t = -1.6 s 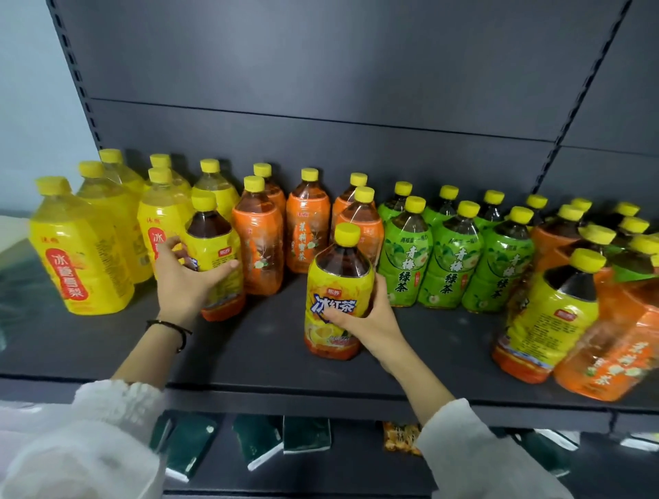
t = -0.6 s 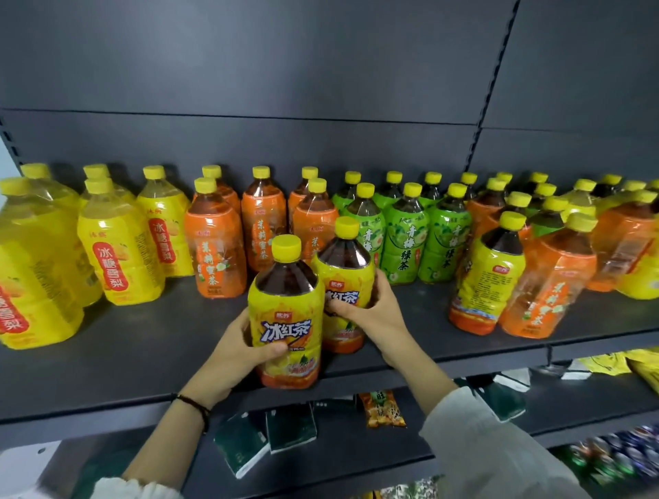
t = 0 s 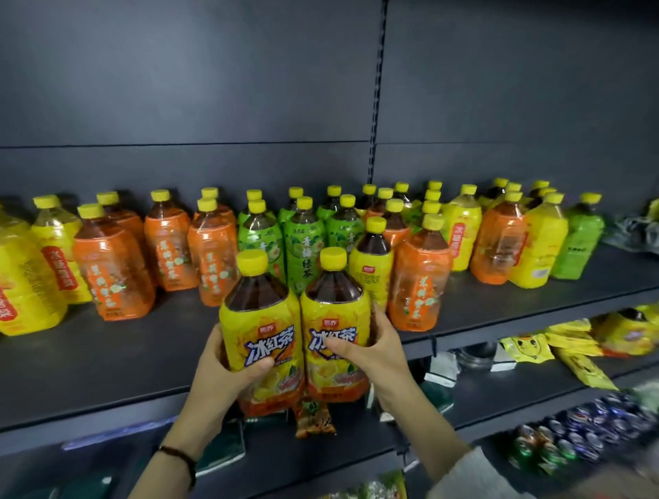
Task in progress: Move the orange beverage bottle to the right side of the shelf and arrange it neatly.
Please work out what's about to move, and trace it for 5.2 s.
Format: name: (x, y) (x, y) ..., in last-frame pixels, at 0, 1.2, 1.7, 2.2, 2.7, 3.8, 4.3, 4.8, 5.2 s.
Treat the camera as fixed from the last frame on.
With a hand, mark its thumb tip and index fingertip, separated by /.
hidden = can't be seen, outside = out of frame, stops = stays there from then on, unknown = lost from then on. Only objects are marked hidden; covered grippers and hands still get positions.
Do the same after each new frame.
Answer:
yellow-label iced tea bottle: (261, 337) (503, 270) (500, 257) (494, 259) (504, 257) (498, 257) stops
yellow-label iced tea bottle: (336, 329) (546, 265) (541, 257) stops
green tea bottle: (577, 239) (577, 239) (577, 239) (575, 235) (590, 246) (601, 258) (605, 256) (628, 270) (590, 286)
green tea bottle: (430, 239) (430, 239) (430, 239) (430, 239) (430, 239) (432, 242) (427, 252) (468, 267) (487, 288)
left hand: (274, 374)/(251, 322) (519, 288)/(490, 264) (519, 271)/(486, 253) (514, 271)/(482, 256) (537, 266)/(481, 257) (462, 248)/(420, 252) (452, 253)/(408, 250) (504, 263)/(447, 259) (529, 293)/(463, 272)
right hand: (321, 345)/(347, 297) (548, 264)/(553, 245) (550, 260)/(555, 237) (559, 244)/(585, 233) (608, 257)/(582, 242) (606, 272)/(590, 251) (618, 270)/(592, 249) (641, 288)/(618, 253) (619, 310)/(571, 264)

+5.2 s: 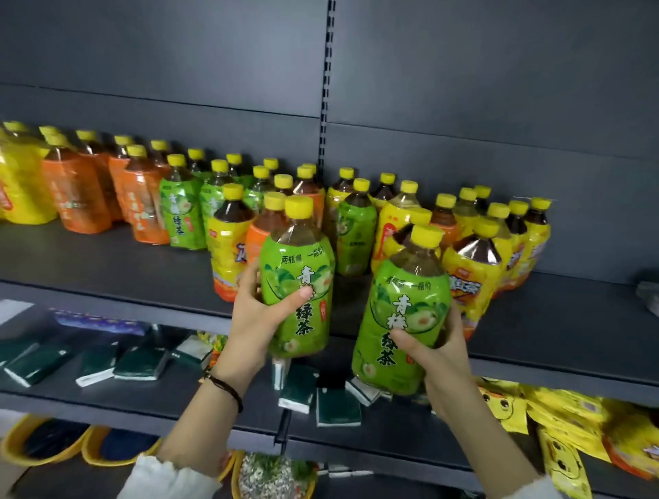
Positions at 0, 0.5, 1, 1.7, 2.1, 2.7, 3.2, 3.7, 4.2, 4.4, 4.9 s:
green tea bottle: (403, 314) (163, 261) (146, 231) (188, 222) (207, 222) stops
green tea bottle: (297, 281) (76, 255) (87, 228) (147, 219) (160, 215) stops
orange tea bottle: (264, 235) (264, 235) (264, 235) (264, 235) (264, 235) (264, 235) (264, 235) (272, 269) (210, 271) (155, 259) (71, 224)
left hand: (309, 294)/(281, 258) (64, 264)/(65, 228) (76, 230)/(81, 207) (142, 227)/(132, 201) (152, 218)/(148, 198) (137, 237)/(137, 233) (218, 255)/(211, 227) (242, 257)/(223, 227) (191, 285)/(209, 249) (125, 265)/(150, 234) (28, 217)/(49, 198)
right hand: (394, 347)/(422, 287) (132, 287)/(204, 238) (128, 249)/(170, 212) (171, 234)/(220, 211) (195, 233)/(235, 222) (176, 256)/(196, 238) (260, 280)/(317, 262) (260, 284)/(295, 251) (195, 284)/(226, 246) (140, 274)/(171, 237) (59, 231)/(98, 213)

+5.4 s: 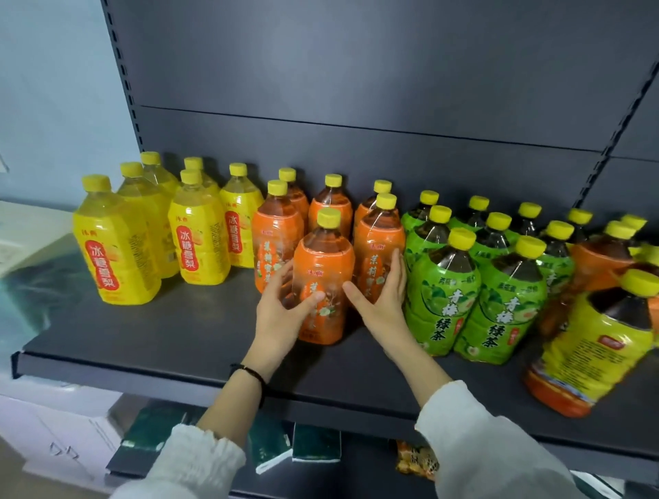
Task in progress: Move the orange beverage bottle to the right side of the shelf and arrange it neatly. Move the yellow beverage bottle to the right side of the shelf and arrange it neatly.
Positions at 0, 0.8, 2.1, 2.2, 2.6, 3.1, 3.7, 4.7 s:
yellow-label iced tea bottle: (592, 345) (592, 345) (592, 345) (592, 344) (568, 338) outside outside outside
orange tea bottle: (322, 279) (325, 246) stops
left hand: (323, 292)/(296, 260) (325, 252)/(251, 236) (611, 380)/(556, 330) (636, 379)/(565, 326) (623, 382)/(562, 318) outside outside outside
right hand: (340, 284)/(396, 247) (347, 279)/(394, 251) (614, 361)/(656, 332) (624, 363)/(642, 325) outside outside outside outside

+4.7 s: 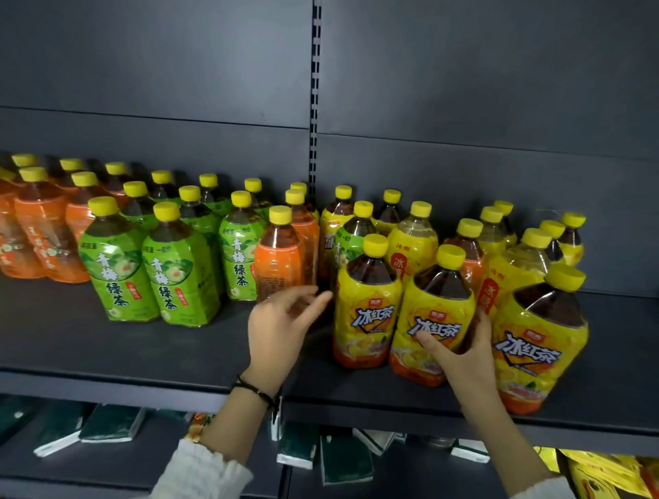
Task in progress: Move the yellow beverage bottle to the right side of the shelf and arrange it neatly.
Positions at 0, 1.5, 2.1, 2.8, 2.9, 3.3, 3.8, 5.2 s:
yellow-label iced tea bottle: (432, 319) (408, 304) stops
orange tea bottle: (279, 262) (196, 291) (189, 291) (138, 306) (125, 307) (5, 295) outside outside
orange tea bottle: (301, 231) (293, 241) (300, 253) (246, 296) (234, 298) (131, 306) (36, 269) (37, 256)
left hand: (330, 295)/(314, 279) (208, 313)/(170, 275) (189, 317)/(170, 275) (136, 330)/(117, 287) (120, 330)/(101, 286) outside outside (26, 330)/(32, 313)
right hand: (416, 334)/(460, 295) (251, 281)/(276, 255) (278, 241)/(318, 239) (208, 296)/(255, 269) (191, 300)/(242, 272) (39, 309)/(137, 274) outside/(49, 240) (134, 325)/(159, 305)

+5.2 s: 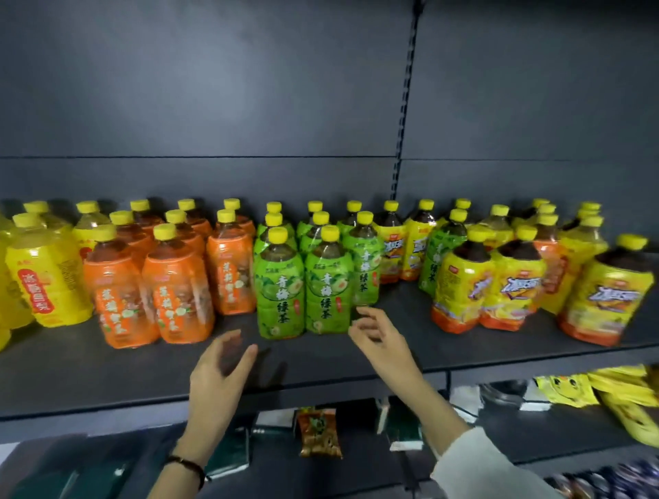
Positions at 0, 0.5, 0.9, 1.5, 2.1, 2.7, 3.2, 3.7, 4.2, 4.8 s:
yellow-label iced tea bottle: (512, 281) (512, 281) (507, 281) (484, 282) (448, 281) (409, 274) (410, 275) (409, 274) (426, 269) (426, 269)
yellow-label iced tea bottle: (462, 282) (462, 282) (458, 282) (411, 268) (403, 259) (396, 232) stops
green tea bottle: (443, 250) (443, 250) (443, 250) (443, 250) (443, 250) (443, 250) (448, 256) (457, 273) (431, 303) (378, 283)
left hand: (254, 348)/(245, 335) (457, 314)/(429, 289) (484, 294)/(447, 261) (430, 276)/(397, 253) (415, 271)/(390, 266) (398, 281)/(385, 274) (417, 301)/(391, 275) (417, 298)/(387, 285) (408, 281)/(418, 285) (348, 283)/(287, 269)
right hand: (348, 327)/(352, 310) (515, 307)/(541, 287) (503, 294)/(524, 276) (484, 297)/(495, 278) (450, 295)/(457, 273) (410, 289)/(427, 262) (439, 267)/(469, 255) (457, 286)/(473, 268) (442, 322)/(444, 290) (386, 299)/(402, 280)

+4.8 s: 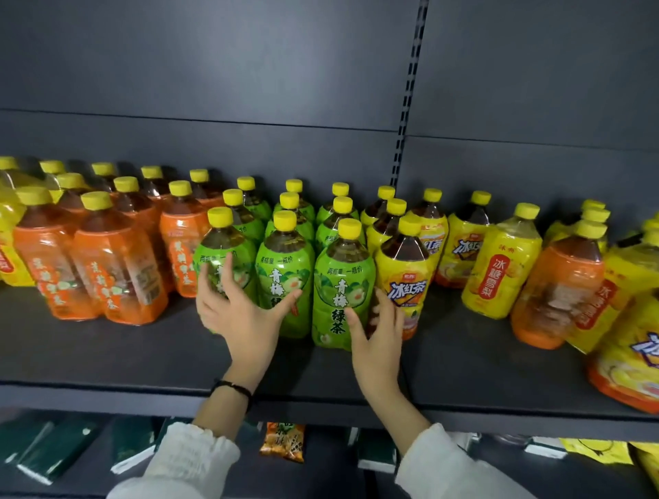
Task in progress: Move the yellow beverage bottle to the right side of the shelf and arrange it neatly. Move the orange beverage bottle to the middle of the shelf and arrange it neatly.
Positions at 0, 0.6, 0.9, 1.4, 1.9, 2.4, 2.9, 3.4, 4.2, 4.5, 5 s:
yellow-label iced tea bottle: (633, 350) (633, 350) (633, 350) (633, 350) (633, 350) (633, 350) (633, 350) (633, 350) (563, 314) (554, 306) (554, 306)
yellow pear drink bottle: (501, 262) (501, 262) (501, 262) (510, 261) (508, 259) (523, 261) (515, 263) (526, 292) (558, 320) (546, 320) (518, 320)
yellow pear drink bottle: (613, 290) (613, 290) (613, 290) (613, 290) (613, 290) (613, 290) (613, 290) (613, 290) (613, 290) (613, 290) (626, 308)
left hand: (299, 283)/(229, 258) (270, 288)/(193, 253) (269, 326)/(240, 313) (364, 300)/(315, 289) (360, 301)/(318, 288) (496, 274)/(485, 261) (542, 256)/(495, 225) (545, 282)/(497, 249) (579, 342)/(507, 275) (570, 347)/(494, 289) (543, 347)/(486, 302)
right hand: (346, 308)/(375, 287) (336, 312)/(372, 281) (410, 301)/(447, 289) (481, 293)/(514, 277) (466, 280)/(527, 265) (564, 321)/(573, 304) (541, 307)/(560, 279) (541, 312)/(551, 285) (567, 328)/(592, 299) (589, 316)/(600, 301) (617, 318)/(657, 298)

